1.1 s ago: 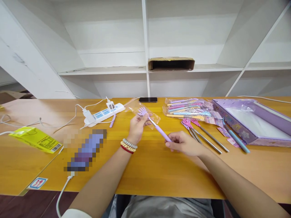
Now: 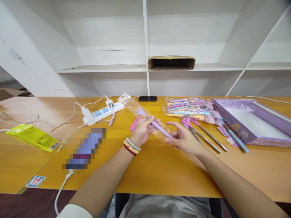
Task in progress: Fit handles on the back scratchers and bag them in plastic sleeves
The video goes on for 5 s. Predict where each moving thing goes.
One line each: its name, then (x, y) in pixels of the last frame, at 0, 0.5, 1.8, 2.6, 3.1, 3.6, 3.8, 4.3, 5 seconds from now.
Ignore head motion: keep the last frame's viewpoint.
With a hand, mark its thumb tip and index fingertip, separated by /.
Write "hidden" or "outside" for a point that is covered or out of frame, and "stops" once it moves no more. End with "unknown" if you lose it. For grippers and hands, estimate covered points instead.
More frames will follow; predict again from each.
purple back scratcher: (154, 124) (155, 124) (161, 125) (162, 119) (154, 118) (160, 118) (164, 119) (168, 116) (173, 116)
clear plastic sleeve: (145, 117) (149, 118) (160, 128) (160, 115) (150, 113) (157, 112) (162, 113) (167, 107) (173, 107)
left hand: (154, 117)/(155, 119) (157, 119)/(159, 121) (169, 132)/(171, 138) (171, 132)/(170, 135) (163, 125)/(164, 129) (170, 137)/(171, 133) (170, 140)/(171, 129) (170, 139)/(173, 131) (170, 137)/(169, 131)
right hand: (167, 142)/(166, 125) (168, 145)/(166, 128) (167, 148)/(170, 138) (167, 144)/(168, 144) (171, 149)/(172, 151) (168, 145)/(169, 145) (169, 141)/(171, 141) (170, 139)/(176, 133) (171, 139)/(170, 138)

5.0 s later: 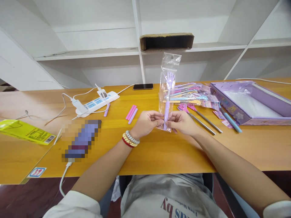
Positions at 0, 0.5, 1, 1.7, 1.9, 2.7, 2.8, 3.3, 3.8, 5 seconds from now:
purple back scratcher: (168, 101) (169, 102) (169, 102) (166, 103) (164, 106) (162, 107) (161, 110) (158, 121) (154, 120) (153, 129)
clear plastic sleeve: (168, 92) (169, 92) (169, 92) (167, 94) (163, 100) (161, 102) (161, 107) (157, 118) (153, 117) (152, 128)
left hand: (166, 123)/(165, 117) (166, 123)/(165, 119) (166, 124)/(165, 119) (163, 121)/(161, 118) (160, 122)/(160, 122) (161, 122)/(157, 117) (161, 124)/(156, 116) (159, 130)/(161, 123) (155, 132)/(163, 122) (156, 122)/(160, 121)
right hand: (166, 124)/(165, 124) (167, 124)/(166, 125) (167, 123)/(167, 125) (168, 122)/(167, 126) (167, 122)/(166, 126) (164, 122)/(163, 126) (164, 125)/(159, 123) (163, 130)/(156, 113) (160, 130)/(158, 113) (212, 115)/(213, 113)

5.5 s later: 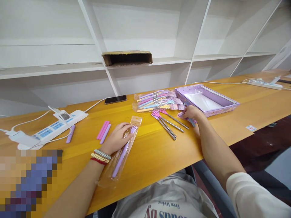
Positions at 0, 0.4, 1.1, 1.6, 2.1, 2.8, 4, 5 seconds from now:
purple back scratcher: (125, 150) (131, 151) (136, 152) (135, 152) (136, 154) stops
clear plastic sleeve: (124, 150) (130, 151) (135, 152) (134, 152) (135, 155) stops
pink label card: (181, 115) (180, 114) (138, 120) (139, 121) (137, 117) (133, 116) (132, 121) (132, 125)
left hand: (133, 133)/(133, 126) (134, 134)/(134, 128) (128, 126)/(129, 117) (131, 127)/(131, 120) (129, 119)/(130, 120) (129, 118)/(130, 119) (129, 117)/(131, 119) (132, 123)/(132, 119)
right hand: (182, 119)/(184, 116) (180, 115)/(181, 111) (140, 120)/(137, 119) (141, 123)/(138, 122) (141, 119)/(137, 116) (136, 118)/(135, 117) (139, 119)/(136, 117) (137, 121)/(136, 118)

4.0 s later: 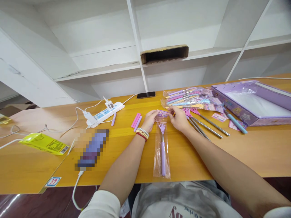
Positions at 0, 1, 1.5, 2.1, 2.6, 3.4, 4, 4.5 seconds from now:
left hand: (160, 111)/(161, 113) (162, 116)/(161, 113) (161, 117)/(162, 114) (162, 119)/(163, 116) stops
right hand: (169, 114)/(166, 111) (166, 115)/(165, 113) (167, 117)/(164, 116) (170, 117)/(164, 118) (166, 119)/(165, 118) stops

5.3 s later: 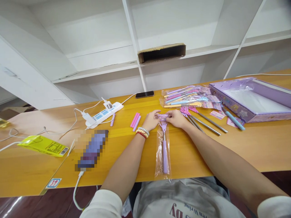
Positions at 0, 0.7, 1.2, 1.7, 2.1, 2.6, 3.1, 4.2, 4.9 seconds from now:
purple back scratcher: (165, 146) (166, 139) (165, 131) (165, 132) (169, 139) (168, 139) (166, 130) (175, 108) (176, 108)
clear plastic sleeve: (163, 146) (166, 139) (165, 131) (164, 133) (169, 140) (167, 139) (165, 128) (176, 103) (178, 105)
pink label card: (163, 116) (158, 114) (152, 111) (154, 112) (159, 114) (159, 114) (157, 103) (181, 78) (184, 81)
left hand: (159, 120)/(161, 111) (157, 115)/(158, 111) (152, 113)/(151, 109) (153, 113)/(153, 110) (158, 115)/(159, 111) (160, 118)/(158, 112) (161, 109)/(160, 109) (173, 123)/(172, 113) (173, 121)/(169, 123)
right hand: (167, 119)/(165, 119) (166, 116)/(167, 117) (167, 130)/(171, 126) (179, 155)/(178, 158) (172, 144)/(175, 147) (179, 165)/(179, 168) (173, 153)/(174, 155) (171, 126)/(177, 118) (171, 121)/(177, 122)

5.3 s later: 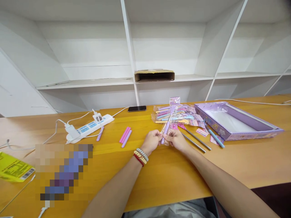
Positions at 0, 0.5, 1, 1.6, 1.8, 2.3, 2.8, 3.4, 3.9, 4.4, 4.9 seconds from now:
purple back scratcher: (168, 124) (171, 127) (174, 111) stops
clear plastic sleeve: (169, 121) (173, 124) (176, 111) stops
pink label card: (175, 101) (188, 107) (188, 106) (188, 106) hidden hidden hidden hidden hidden hidden hidden
clear plastic sleeve: hidden hidden hidden hidden hidden hidden hidden hidden (227, 120) (228, 109) (160, 122)
left hand: (162, 136)/(161, 139) (162, 135)/(158, 140) (169, 113)/(166, 115) (165, 114)/(164, 115) (165, 113)/(166, 111) (172, 119)/(169, 116) (164, 130)/(165, 127) (158, 141)/(158, 135) (158, 141)/(158, 134) (158, 141)/(158, 135) (157, 136)/(159, 138)
right hand: (163, 135)/(168, 139) (178, 123)/(181, 122) (185, 118)/(181, 109) (186, 115)/(184, 116) (185, 120)/(183, 116) (183, 122)/(182, 113) (181, 127)/(178, 125) (213, 110)/(211, 110) (227, 126)/(235, 125) (228, 109)/(231, 110) (164, 132)/(166, 128)

